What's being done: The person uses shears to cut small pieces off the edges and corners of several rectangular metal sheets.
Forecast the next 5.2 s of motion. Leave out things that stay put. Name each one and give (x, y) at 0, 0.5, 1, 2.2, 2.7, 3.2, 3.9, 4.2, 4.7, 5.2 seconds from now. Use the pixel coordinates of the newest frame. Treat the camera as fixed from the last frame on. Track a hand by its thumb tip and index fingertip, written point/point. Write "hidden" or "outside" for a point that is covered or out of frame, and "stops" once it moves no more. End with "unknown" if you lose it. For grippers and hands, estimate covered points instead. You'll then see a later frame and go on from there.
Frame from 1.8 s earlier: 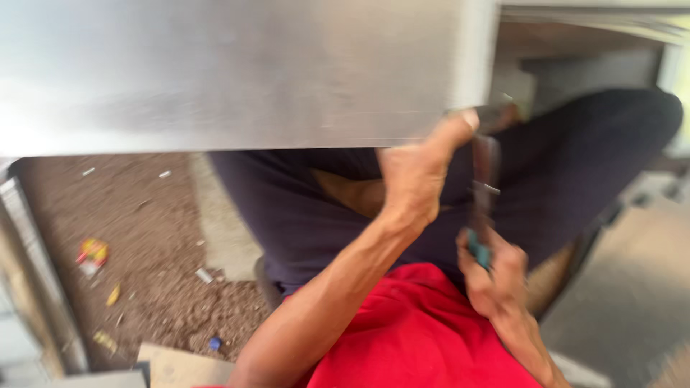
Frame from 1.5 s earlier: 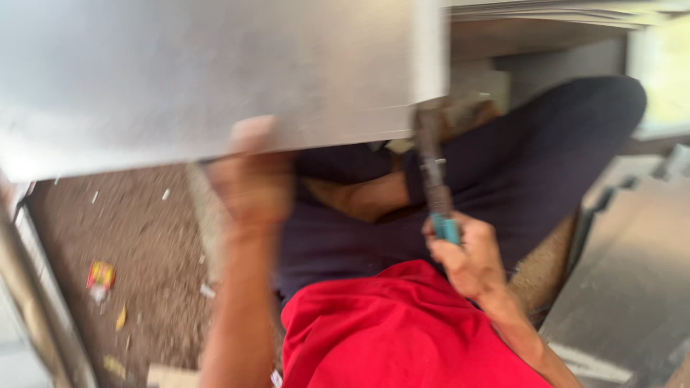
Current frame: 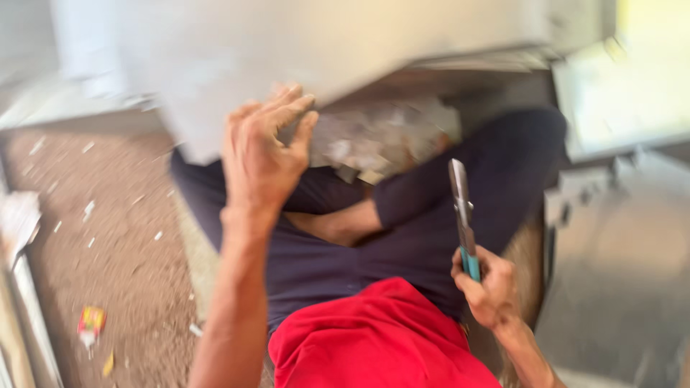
teal-handled metal shears: (465, 221) (380, 209) (355, 194) (415, 200) (425, 187) (442, 208) (356, 208) (346, 200) (350, 197) (419, 209)
rectangular metal sheet: (323, 48) (363, 57) (324, 79) (274, 127) (280, 128) (246, 130) (335, 101) (323, 102) (333, 109) (272, 120)
left hand: (296, 109)/(280, 84) (284, 153)/(290, 147) (283, 166)/(289, 156) (381, 147)/(387, 144) (388, 147)/(393, 142) (391, 151)/(379, 139) (277, 174)/(284, 165) (275, 175)/(279, 166) (251, 112)/(266, 142) (373, 139)/(383, 138)
right hand: (464, 270)/(457, 264) (403, 269)/(379, 239) (363, 254)/(350, 223) (404, 260)/(396, 220) (416, 242)/(409, 236) (436, 254)/(432, 245) (365, 274)/(351, 240) (352, 261)/(343, 234) (363, 251)/(362, 249) (404, 268)/(394, 230)

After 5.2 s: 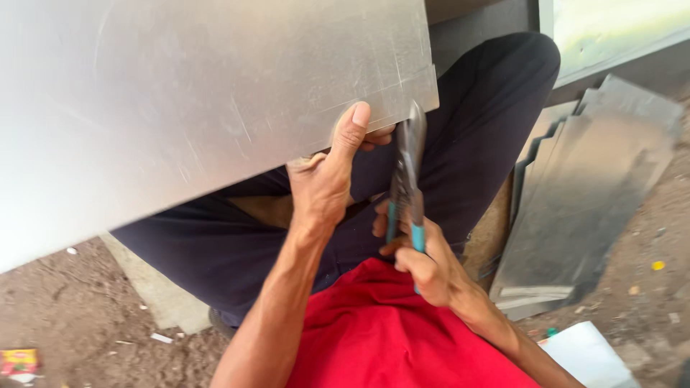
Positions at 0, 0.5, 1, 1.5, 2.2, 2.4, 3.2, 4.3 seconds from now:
teal-handled metal shears: (409, 183) (416, 158) (419, 186) (400, 191) (294, 192) (296, 189) (371, 194) (391, 171)
rectangular metal sheet: (205, 102) (235, 92) (172, 114) (171, 118) (235, 75) (233, 82) (172, 102) (182, 98)
left hand: (355, 113)/(363, 108) (384, 107)/(391, 101) (394, 106)/(373, 101) outside (190, 182)/(190, 168) (189, 182)/(190, 169) (225, 139)/(259, 162) (337, 110)/(332, 112)
right hand: (404, 253)/(382, 209) (412, 229)/(399, 214) (427, 238)/(418, 233) (409, 244)/(403, 244) (318, 270)/(298, 228) (320, 263)/(304, 233) (390, 261)/(369, 231) (416, 219)/(417, 209)

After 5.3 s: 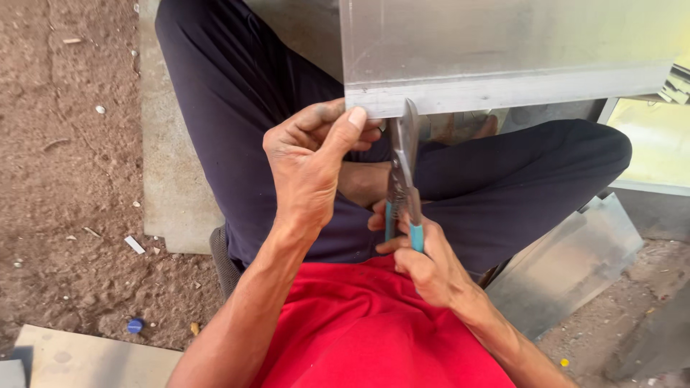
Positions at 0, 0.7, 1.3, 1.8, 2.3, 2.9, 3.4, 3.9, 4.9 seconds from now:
teal-handled metal shears: (404, 181) (395, 162) (454, 186) (458, 174) (440, 189) (427, 173) (488, 277) (493, 230) (404, 167)
rectangular metal sheet: (507, 54) (493, 54) (302, 27) (313, 39) outside outside (564, 217) (565, 256) (565, 256)
rectangular metal sheet: hidden hidden hidden hidden hidden hidden outside outside (490, 25)
left hand: (358, 112)/(362, 101) (347, 41)/(339, 75) (463, 109)/(460, 108) (465, 121)/(461, 115) (444, 102)/(427, 95) (390, 100)/(377, 73) (540, 266)/(518, 260) unknown
right hand: (405, 255)/(381, 209) (393, 228)/(388, 225) (433, 247)/(418, 206) (439, 232)/(428, 214) (442, 235)/(438, 225) (401, 236)/(393, 225) (435, 280)/(437, 274) (458, 257)/(454, 243) (407, 244)/(383, 195)

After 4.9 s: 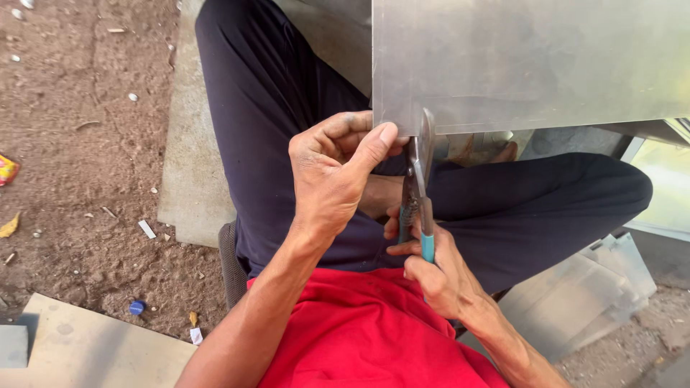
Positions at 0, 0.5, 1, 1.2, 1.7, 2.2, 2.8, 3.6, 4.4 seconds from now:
teal-handled metal shears: (419, 189) (425, 178) (445, 206) (466, 210) (467, 196) (463, 206) (441, 207) (407, 167) (453, 203)
rectangular metal sheet: (528, 63) (507, 66) (398, 37) (366, 45) (382, 68) (352, 61) (478, 65) (475, 57) (382, 21)
left hand: (387, 129)/(390, 122) (387, 124)/(386, 118) (395, 86)/(386, 130) (463, 134)/(463, 130) (475, 141)/(473, 133) (488, 122)/(459, 103) (298, 101)/(304, 87) (355, 111)/(359, 103) (407, 67)/(404, 110)
right hand: (414, 266)/(394, 213) (419, 243)/(410, 233) (450, 273)/(426, 230) (443, 271)/(432, 222) (446, 252)/(435, 220) (461, 251)/(459, 241) (434, 264)/(423, 255) (402, 240)/(389, 206) (449, 265)/(427, 234)

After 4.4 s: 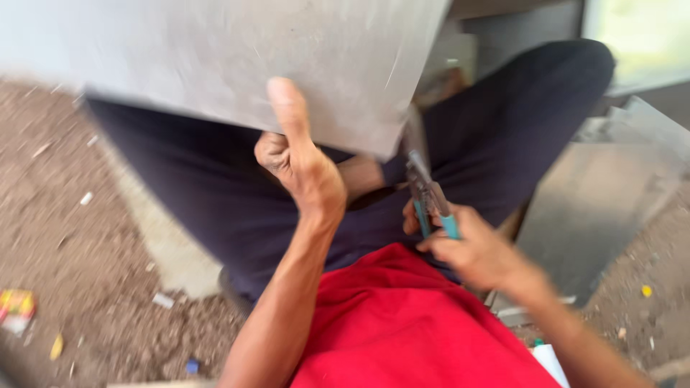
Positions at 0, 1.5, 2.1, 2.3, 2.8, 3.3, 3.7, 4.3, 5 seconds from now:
teal-handled metal shears: (425, 183) (446, 169) (349, 181) (319, 179) (322, 165) (386, 180) (434, 162) (438, 146) (426, 163)
rectangular metal sheet: (248, 59) (239, 77) (308, 36) (291, 47) (278, 50) (228, 73) (251, 82) (271, 81) (193, 102)
left hand: (295, 89)/(320, 126) (306, 143)/(311, 126) (220, 154)/(220, 138) (225, 154)/(222, 140) (222, 151)/(223, 141) (236, 109)/(270, 149) (402, 100)/(405, 93) (397, 101)/(390, 92) (133, 159)/(154, 144)
right hand: (439, 250)/(412, 223) (453, 224)/(444, 220) (377, 255)/(348, 218) (343, 253)/(320, 213) (341, 232)/(338, 229) (407, 239)/(380, 210) (427, 232)/(404, 190) (442, 203)/(432, 193) (434, 217)/(433, 215)

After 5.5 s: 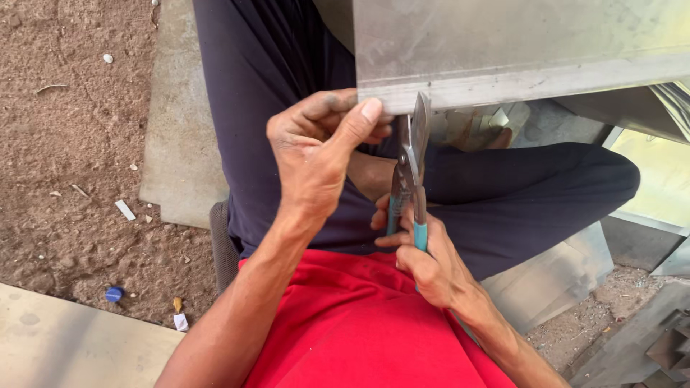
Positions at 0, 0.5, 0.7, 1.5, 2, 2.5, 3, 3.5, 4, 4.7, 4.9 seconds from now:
teal-handled metal shears: (411, 175) (411, 163) (414, 163) (481, 185) (482, 182) (476, 194) (459, 211) (469, 294) (527, 237) (483, 193) (480, 181)
rectangular metal sheet: (517, 48) (517, 54) (516, 55) (326, 28) (328, 39) outside outside (579, 275) (571, 285) stops
rectangular metal sheet: hidden hidden hidden hidden hidden hidden hidden outside outside (647, 15) (618, 25)
left hand: (370, 104)/(374, 95) (370, 107)/(373, 97) (373, 60)/(367, 74) (511, 118)/(506, 113) (503, 133)/(499, 122) (526, 117)/(505, 95) (429, 92)/(421, 50) (582, 329)/(545, 306) unknown
right hand: (406, 253)/(382, 205) (405, 232)/(394, 214) (407, 227)/(401, 225) (455, 239)/(446, 198) (453, 228)/(446, 219) (458, 238)/(450, 234) (439, 249)/(428, 234) (453, 299)/(453, 284) (493, 276)/(486, 264) (475, 260)/(459, 227) (476, 263)/(448, 209)

